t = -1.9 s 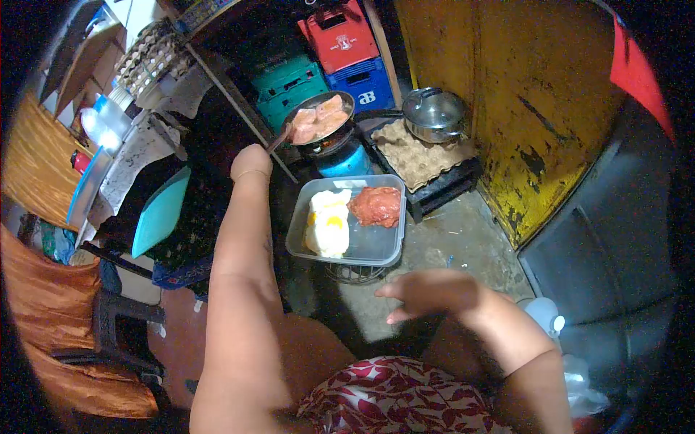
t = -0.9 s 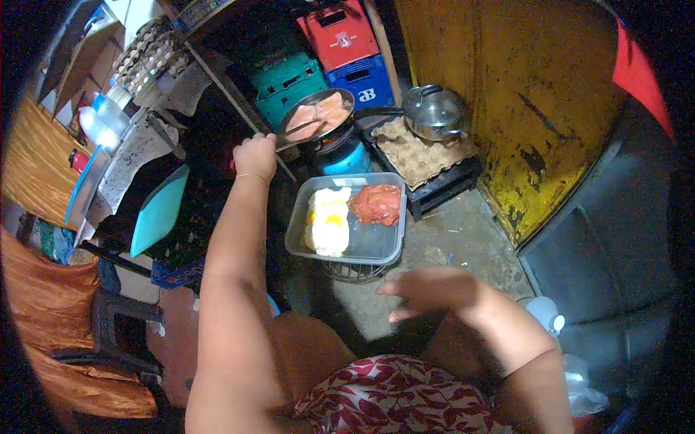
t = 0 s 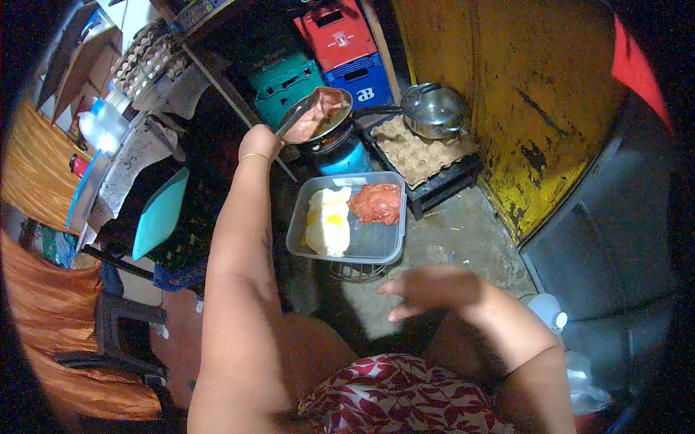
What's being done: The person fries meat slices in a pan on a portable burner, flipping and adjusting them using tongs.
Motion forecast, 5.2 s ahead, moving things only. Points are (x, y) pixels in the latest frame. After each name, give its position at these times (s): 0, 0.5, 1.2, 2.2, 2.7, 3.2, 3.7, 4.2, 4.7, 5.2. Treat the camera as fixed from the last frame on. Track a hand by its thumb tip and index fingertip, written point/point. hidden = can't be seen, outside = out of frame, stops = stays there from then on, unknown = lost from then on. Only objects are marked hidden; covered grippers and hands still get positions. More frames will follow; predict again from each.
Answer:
metal tongs with red handle: (295, 119) (300, 140) (311, 133) (306, 129) (306, 130) (307, 119) (315, 115) (297, 114) (299, 121) (298, 123)
left hand: (272, 139)/(270, 140) (289, 163)/(282, 166) (288, 149)/(290, 149) (288, 140)/(289, 143) (283, 139)/(284, 142) (287, 125)/(286, 129) (301, 123)/(299, 127) (279, 129)/(277, 128) (287, 140)/(283, 138) (281, 139)/(280, 138)
right hand: (393, 321)/(381, 290) (395, 320)/(382, 289) (394, 319)/(382, 288) (395, 315)/(384, 285) (395, 314)/(384, 287) (390, 312)/(380, 288) (393, 312)/(386, 291) (393, 308)/(384, 289) (389, 307)/(384, 292) (393, 312)/(380, 289)

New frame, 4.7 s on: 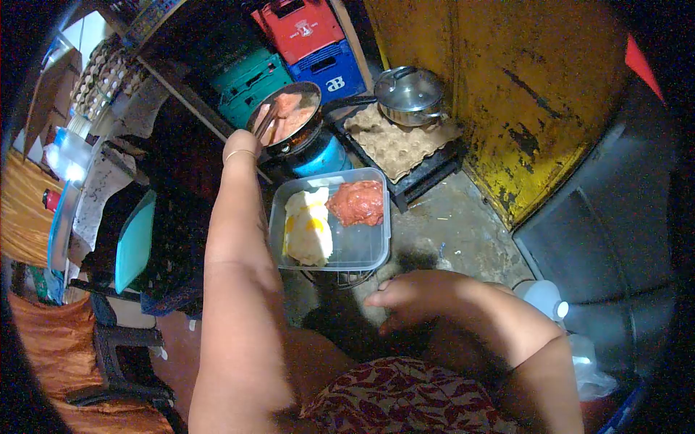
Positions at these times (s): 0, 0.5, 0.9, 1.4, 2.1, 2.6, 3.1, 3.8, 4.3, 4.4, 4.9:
metal tongs with red handle: (264, 124) (262, 127) (243, 149) (247, 139) (246, 136) (247, 137) (249, 134) (246, 127) (238, 132) stops
left hand: (252, 146)/(249, 144) (245, 147)/(245, 146) (222, 167)/(223, 168) (223, 153)/(224, 154) (221, 143)/(220, 147) (226, 146)/(226, 149) (230, 147)/(229, 150) (224, 143)/(226, 146) (227, 149)/(223, 152) stops
right hand: (382, 323)/(375, 305) (387, 331)/(370, 306) (387, 337)/(369, 308) (383, 336)/(369, 304) (387, 335)/(371, 304) stops

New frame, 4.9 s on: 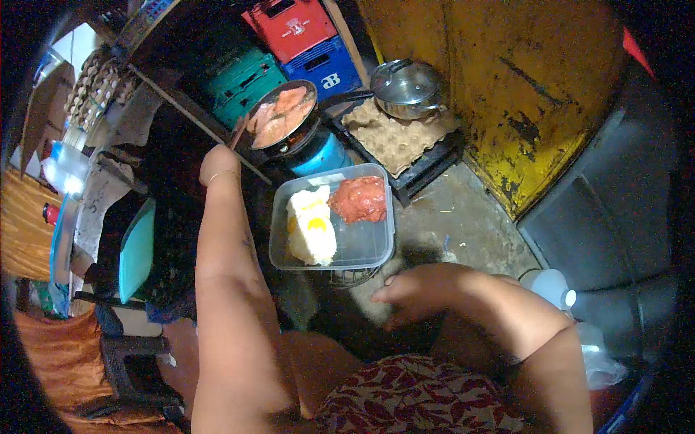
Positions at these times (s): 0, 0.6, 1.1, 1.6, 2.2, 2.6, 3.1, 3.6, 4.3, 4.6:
metal tongs with red handle: (237, 135) (258, 131) (237, 150) (252, 143) (259, 146) (246, 140) (231, 142) (243, 152) (244, 180) (243, 192)
left hand: (226, 155)/(226, 156) (238, 148)/(239, 151) (209, 173)/(211, 166) (222, 159)/(224, 157) (236, 153)/(235, 155) (217, 156)/(218, 156) (209, 156)/(210, 154) (220, 172)/(222, 170) (235, 208)/(229, 206) (249, 220)/(249, 225)
right hand: (394, 328)/(378, 305) (396, 327)/(383, 304) (394, 336)/(375, 303) (393, 339)/(375, 303) (394, 339)/(377, 303) (395, 340)/(376, 304) (394, 335)/(376, 300) (392, 336)/(374, 302) (387, 339)/(370, 303) (383, 337)/(370, 304)

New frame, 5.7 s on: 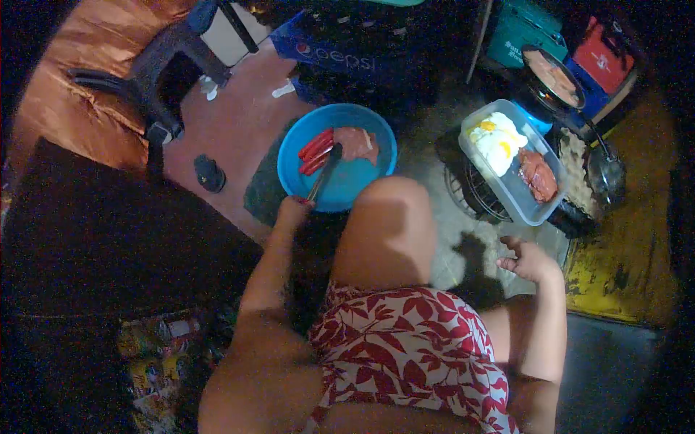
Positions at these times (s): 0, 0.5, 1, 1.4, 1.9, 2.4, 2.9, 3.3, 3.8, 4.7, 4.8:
metal tongs with red handle: (323, 178) (330, 174) (335, 174) (340, 168) (345, 168) (348, 170) (316, 164) (335, 175) (325, 171) (299, 146) (301, 133)
left hand: (312, 202)/(306, 202) (322, 196)/(313, 199) (327, 196)/(320, 202) (334, 187)/(328, 196) (341, 191)/(339, 194) (338, 192)/(329, 199) (300, 190)/(289, 188) (322, 194)/(310, 193) (317, 193)/(306, 189) (305, 186)/(299, 186) (308, 180)/(304, 181)
right hand: (499, 265)/(507, 240) (498, 266)/(507, 244) (500, 269)/(508, 244) (500, 268)/(507, 244) (500, 269)/(508, 247) (499, 266)/(507, 245) (504, 268)/(513, 243) (501, 271)/(508, 247) stops

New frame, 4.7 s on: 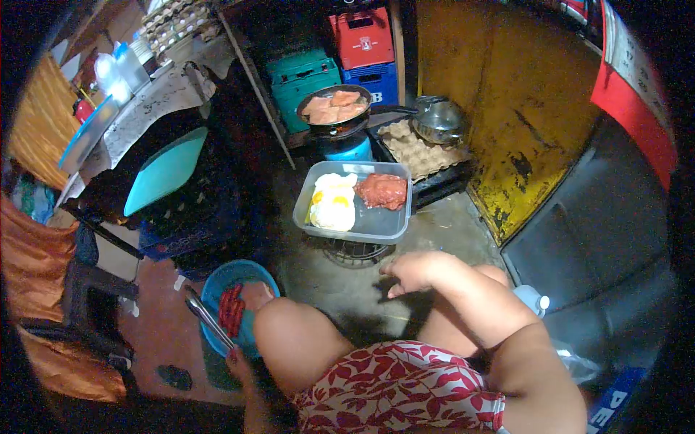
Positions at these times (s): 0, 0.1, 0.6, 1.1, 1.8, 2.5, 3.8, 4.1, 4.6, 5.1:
metal tongs with red handle: (211, 321) (202, 313) (193, 261) (272, 168) (311, 111) (328, 103) (330, 106) (343, 112) (330, 101) (328, 114)
left hand: (235, 346)/(233, 348) (230, 342)/(231, 343) (221, 301)/(215, 297) (275, 219)/(278, 219) (289, 123)/(284, 119) (308, 98)/(307, 102) (306, 100)/(304, 102) (318, 115)/(317, 119) (313, 115)/(306, 112) (315, 129)/(303, 134)
right hand: (393, 297)/(385, 271) (393, 297)/(385, 271) (401, 298)/(393, 272) (406, 303)/(395, 275) (427, 283)/(419, 262) (427, 278)/(411, 254) (427, 275)/(413, 250) (426, 274)/(412, 251) (429, 272)/(416, 250) (431, 272)/(417, 249)

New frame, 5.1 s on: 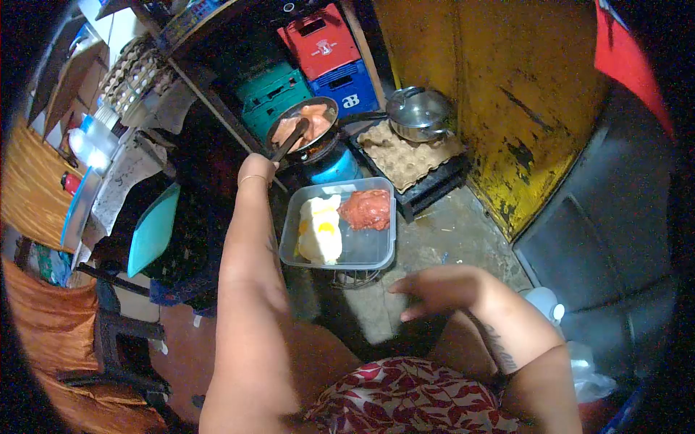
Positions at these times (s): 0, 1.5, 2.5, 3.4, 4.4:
metal tongs with red handle: (288, 143) (282, 137) (282, 122) (301, 132) (283, 129)
browned pink meat slice: (315, 113) (315, 113) (301, 106) hidden hidden
left hand: (277, 164)/(267, 172) (265, 159)/(264, 162) (259, 134)/(258, 135) (279, 146)/(276, 148) (268, 142)/(262, 144)

